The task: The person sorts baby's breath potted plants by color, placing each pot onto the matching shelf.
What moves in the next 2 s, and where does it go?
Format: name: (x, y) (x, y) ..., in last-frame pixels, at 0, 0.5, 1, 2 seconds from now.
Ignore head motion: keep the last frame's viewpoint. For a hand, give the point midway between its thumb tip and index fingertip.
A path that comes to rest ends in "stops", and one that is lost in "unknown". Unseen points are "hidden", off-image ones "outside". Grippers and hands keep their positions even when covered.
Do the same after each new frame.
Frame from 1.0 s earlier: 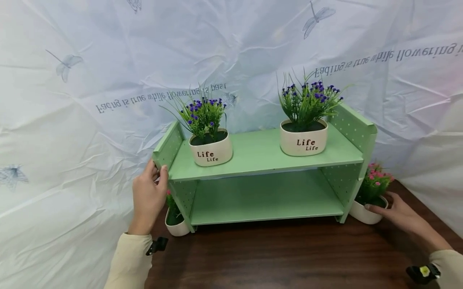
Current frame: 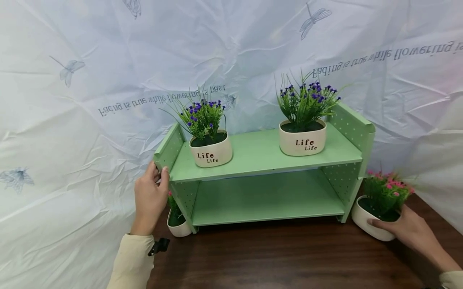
pink flowers in white pot: (381, 211) (384, 229) (366, 239) (346, 234)
right hand: (391, 208) (398, 235) (383, 248) (353, 234)

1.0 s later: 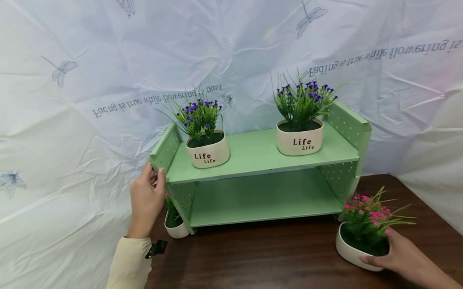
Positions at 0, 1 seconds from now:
pink flowers in white pot: (364, 237) (344, 233)
right hand: (380, 246) (350, 233)

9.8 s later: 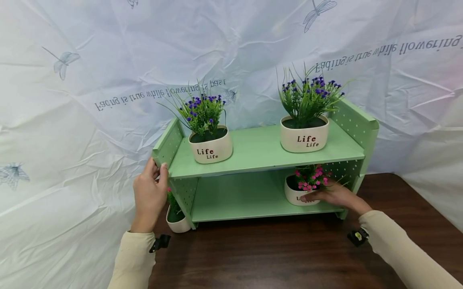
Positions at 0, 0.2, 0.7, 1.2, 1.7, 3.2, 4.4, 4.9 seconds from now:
left hand: (163, 162) (163, 163) (163, 163) (163, 163) (163, 163) (163, 163) (157, 188) (162, 210)

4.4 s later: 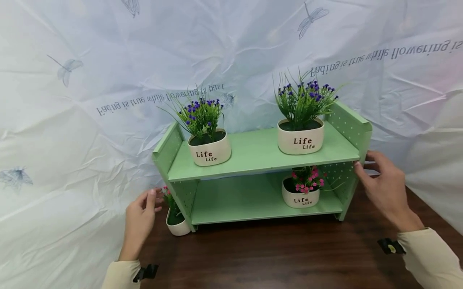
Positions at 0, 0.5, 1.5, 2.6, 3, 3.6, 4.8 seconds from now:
pink flowers in white pot: (176, 218) (176, 218) (175, 217) (169, 228) (164, 233) (162, 236) (180, 243)
left hand: (156, 190) (162, 212) (175, 214) (162, 227) (157, 233) (159, 243) (183, 245)

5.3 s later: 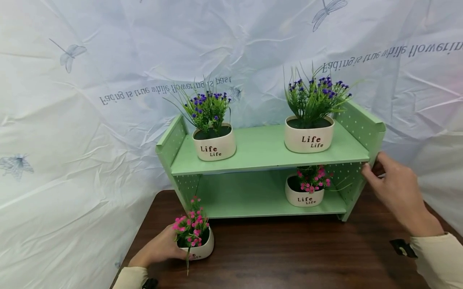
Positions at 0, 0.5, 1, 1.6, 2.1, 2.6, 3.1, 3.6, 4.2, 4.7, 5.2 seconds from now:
pink flowers in white pot: (195, 238) (203, 236) (209, 236) (214, 237) (215, 237) (217, 227) (220, 212) (225, 204) (226, 198) (226, 195) (225, 193)
left hand: (197, 239) (203, 234) (208, 234) (215, 236) (216, 237) (216, 227) (219, 211) (227, 207) (225, 198) (222, 194) (221, 192)

